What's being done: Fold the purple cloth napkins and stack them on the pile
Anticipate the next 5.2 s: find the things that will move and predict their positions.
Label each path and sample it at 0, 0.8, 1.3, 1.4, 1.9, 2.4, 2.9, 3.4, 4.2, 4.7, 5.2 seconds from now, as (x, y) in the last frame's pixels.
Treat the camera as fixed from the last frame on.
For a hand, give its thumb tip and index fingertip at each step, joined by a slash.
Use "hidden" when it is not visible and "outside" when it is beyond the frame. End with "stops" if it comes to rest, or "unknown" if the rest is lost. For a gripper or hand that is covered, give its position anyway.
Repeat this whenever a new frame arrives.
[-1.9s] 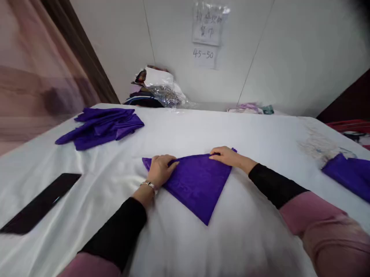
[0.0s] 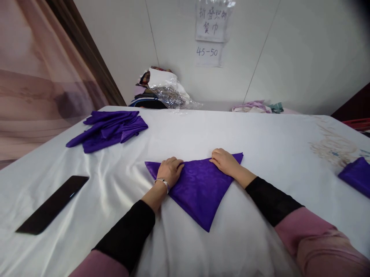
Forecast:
purple cloth napkin: (200, 185) (201, 186) (201, 187) (201, 187) (201, 187) (200, 187) (202, 180) (204, 183) (207, 182) (206, 179) (206, 179)
left hand: (183, 164)/(184, 163) (183, 164)/(182, 163) (185, 165)/(183, 166) (186, 165)/(183, 167) (186, 164)/(184, 167) (182, 164)/(183, 158) (182, 164)/(182, 157) (174, 161)/(172, 152) (190, 195)/(190, 176) (153, 165)/(146, 164) (155, 166)/(154, 171)
right hand: (209, 160)/(212, 162) (212, 160)/(213, 160) (212, 161)/(215, 163) (212, 161)/(216, 164) (213, 160)/(217, 164) (209, 164)/(205, 156) (192, 245)/(183, 205) (200, 271)/(185, 223) (200, 276)/(184, 227) (201, 276)/(183, 229) (201, 273)/(183, 228)

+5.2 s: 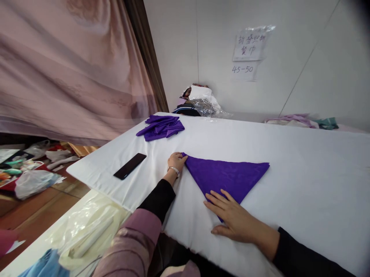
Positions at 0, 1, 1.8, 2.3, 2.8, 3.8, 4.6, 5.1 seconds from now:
purple cloth napkin: (226, 176) (218, 175) (217, 177) stops
left hand: (187, 156)/(185, 160) (185, 154)/(183, 156) (185, 154)/(181, 156) (185, 153)/(180, 156) (184, 152)/(180, 152) stops
right hand: (213, 236)/(203, 203) (213, 229)/(206, 196) (264, 164)/(257, 149) (264, 166)/(257, 156) (261, 164)/(257, 155) (264, 165)/(257, 160) (255, 167)/(258, 167) (254, 167)/(258, 167)

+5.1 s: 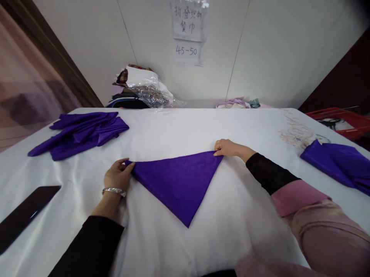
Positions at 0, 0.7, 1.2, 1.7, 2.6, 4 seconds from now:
purple cloth napkin: (182, 179) (179, 179) (181, 179) (185, 190) (193, 209) (206, 181)
left hand: (134, 163)/(129, 160) (131, 164)/(127, 159) (129, 162)/(125, 155) (124, 186)/(122, 174) (123, 244)/(131, 223) (203, 148)/(200, 148)
right hand: (214, 155)/(217, 154) (187, 195)/(183, 176) (177, 246)/(174, 215) (211, 217)/(205, 217) (231, 237)/(222, 225) (237, 225)/(230, 215)

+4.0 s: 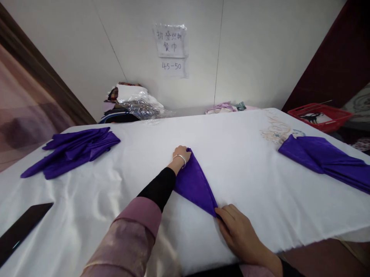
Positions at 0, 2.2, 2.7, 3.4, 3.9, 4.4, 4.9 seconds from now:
purple cloth napkin: (193, 183) (211, 184) (212, 187) (208, 190) stops
left hand: (190, 153)/(188, 153) (180, 188)/(177, 189) (178, 190)/(181, 182) (178, 191)/(182, 186) (182, 192)/(184, 186) (183, 195)/(186, 184) (183, 190)/(181, 195)
right hand: (221, 220)/(213, 212) (235, 159)/(232, 159) (235, 157)/(229, 154) (214, 182)/(210, 169) (209, 176)/(205, 173) (209, 180)/(208, 180) (211, 175)/(211, 175)

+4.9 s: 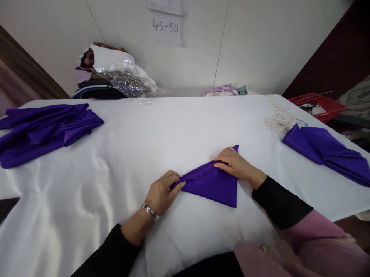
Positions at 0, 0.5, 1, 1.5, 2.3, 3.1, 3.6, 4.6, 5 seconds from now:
purple cloth napkin: (213, 182) (215, 181) (213, 181) (213, 179) (210, 179) (209, 183) (225, 181) (229, 186) (229, 184)
left hand: (183, 182)/(181, 187) (180, 180)/(176, 187) (180, 179)/(176, 186) (180, 179)/(176, 187) (179, 178)/(174, 185) (181, 184)/(181, 178) (206, 184)/(205, 178) (219, 174)/(212, 178) (219, 172)/(212, 177)
right hand: (215, 166)/(213, 165) (228, 151)/(227, 154) (230, 150)/(232, 149) (241, 146)/(236, 144) (238, 149)/(237, 149) (210, 197)/(203, 176) (201, 211)/(203, 181) (231, 172)/(227, 169) (232, 159)/(232, 160)

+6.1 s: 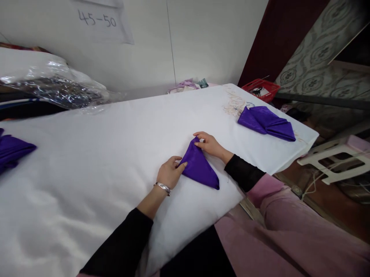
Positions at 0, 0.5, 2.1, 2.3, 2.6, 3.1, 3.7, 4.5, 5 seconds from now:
purple cloth napkin: (198, 165) (199, 182) (192, 171) (194, 168) (197, 167) (198, 168) (197, 168) (189, 159) (184, 173)
left hand: (187, 163)/(184, 161) (184, 184)/(183, 175) (178, 169)/(178, 166) (188, 157)/(185, 158) (197, 149)/(192, 153) (195, 147)/(193, 151) (196, 150)/(193, 149) (172, 156)/(170, 151) (154, 194)/(165, 190)
right hand: (195, 144)/(196, 143) (180, 177)/(181, 177) (214, 193)/(212, 193) (214, 194)/(214, 194) (213, 193)/(214, 196) (213, 190)/(214, 194) (215, 189)/(217, 194) (221, 162)/(221, 167) (215, 174)/(208, 176)

